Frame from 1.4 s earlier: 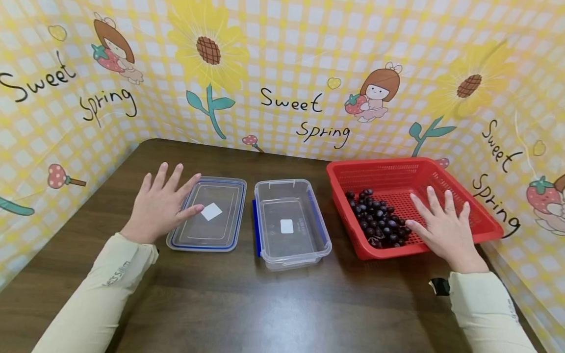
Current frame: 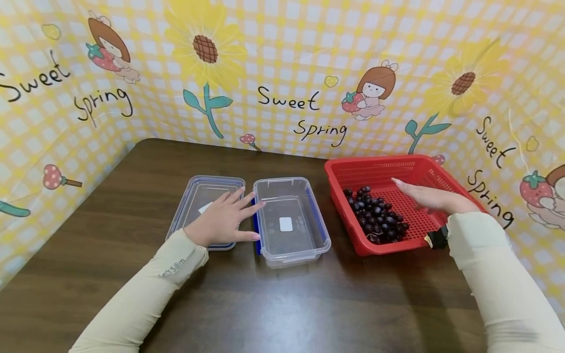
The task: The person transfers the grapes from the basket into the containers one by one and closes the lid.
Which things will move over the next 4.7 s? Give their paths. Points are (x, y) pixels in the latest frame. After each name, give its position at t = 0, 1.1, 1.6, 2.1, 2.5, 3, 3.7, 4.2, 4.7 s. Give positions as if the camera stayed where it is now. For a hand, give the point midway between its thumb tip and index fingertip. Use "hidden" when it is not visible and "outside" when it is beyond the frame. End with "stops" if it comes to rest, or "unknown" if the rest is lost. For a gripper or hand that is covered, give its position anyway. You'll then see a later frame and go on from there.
bunch of dark grapes: (383, 217) (383, 217) (374, 210) (374, 210) (374, 210) (378, 210) (386, 192) (372, 187) (349, 182)
right hand: (381, 181) (364, 203) (359, 206) unknown

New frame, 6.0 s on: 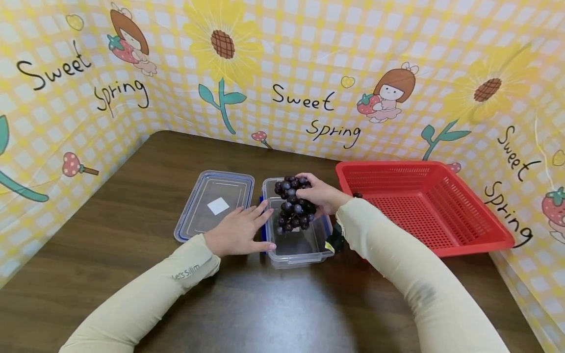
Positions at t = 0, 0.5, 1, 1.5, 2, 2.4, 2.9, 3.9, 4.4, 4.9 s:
bunch of dark grapes: (294, 203) (289, 216) (288, 224) stops
right hand: (286, 186) (280, 200) (278, 206) (276, 208) (268, 216) (273, 209) (286, 200) (375, 182) (374, 196) (362, 201)

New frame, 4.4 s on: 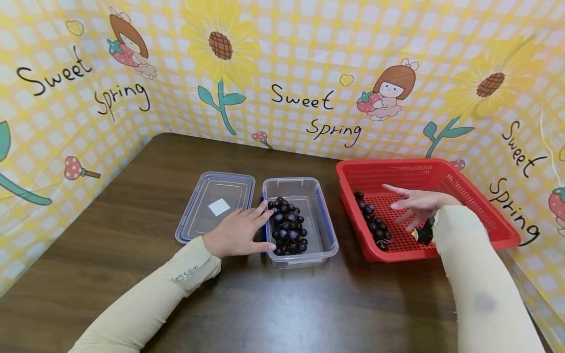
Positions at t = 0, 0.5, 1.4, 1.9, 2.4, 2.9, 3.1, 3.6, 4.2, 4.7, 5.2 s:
bunch of dark grapes: (373, 222) (373, 222) (373, 222) (376, 224) (375, 225) (377, 224) (376, 220) (379, 212) (381, 195) (375, 187) (345, 179)
right hand: (376, 195) (364, 200) (351, 207) (347, 209) (344, 213) (346, 215) (349, 212) (357, 202) (363, 184) (356, 175) (329, 164)

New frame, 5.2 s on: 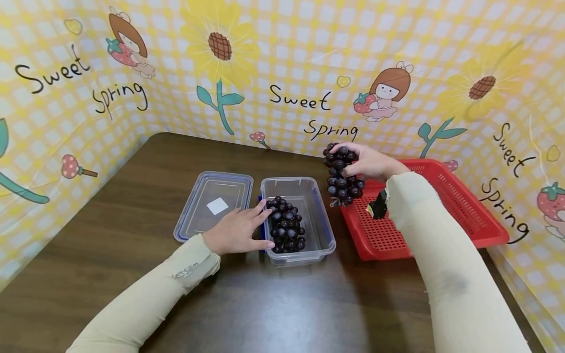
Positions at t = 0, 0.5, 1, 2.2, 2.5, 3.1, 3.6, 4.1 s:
bunch of dark grapes: (343, 176) (322, 177) (315, 196) (310, 217) stops
right hand: (326, 163) (306, 167) (300, 184) (291, 208) (289, 206) (294, 194) (293, 198) (305, 207)

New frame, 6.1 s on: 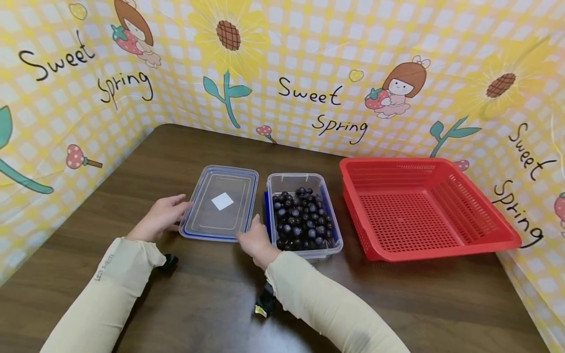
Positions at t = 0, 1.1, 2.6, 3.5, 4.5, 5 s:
clear lid with blue seal: (222, 202) (226, 192) (296, 185) (307, 175) (301, 202) (300, 207)
left hand: (182, 198) (186, 205) (251, 187) (257, 195) (261, 208) (263, 212)
right hand: (240, 223) (247, 216) (330, 181) (336, 184) (324, 205) (317, 212)

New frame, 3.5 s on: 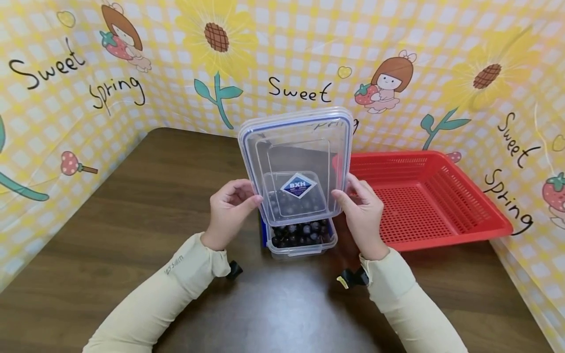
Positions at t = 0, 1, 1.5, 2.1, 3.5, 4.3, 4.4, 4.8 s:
clear lid with blue seal: (298, 172) (295, 199) (294, 204) (294, 204) (286, 204) (280, 200) stops
clear container with blue latches: (298, 219) (298, 219) (298, 219) (295, 217) (287, 215) (280, 211) stops
left hand: (249, 193) (256, 206) (258, 211) (260, 211) (253, 208) (246, 204) stops
right hand: (327, 180) (318, 201) (312, 209) (311, 210) (304, 209) (303, 205) (304, 205) (306, 199)

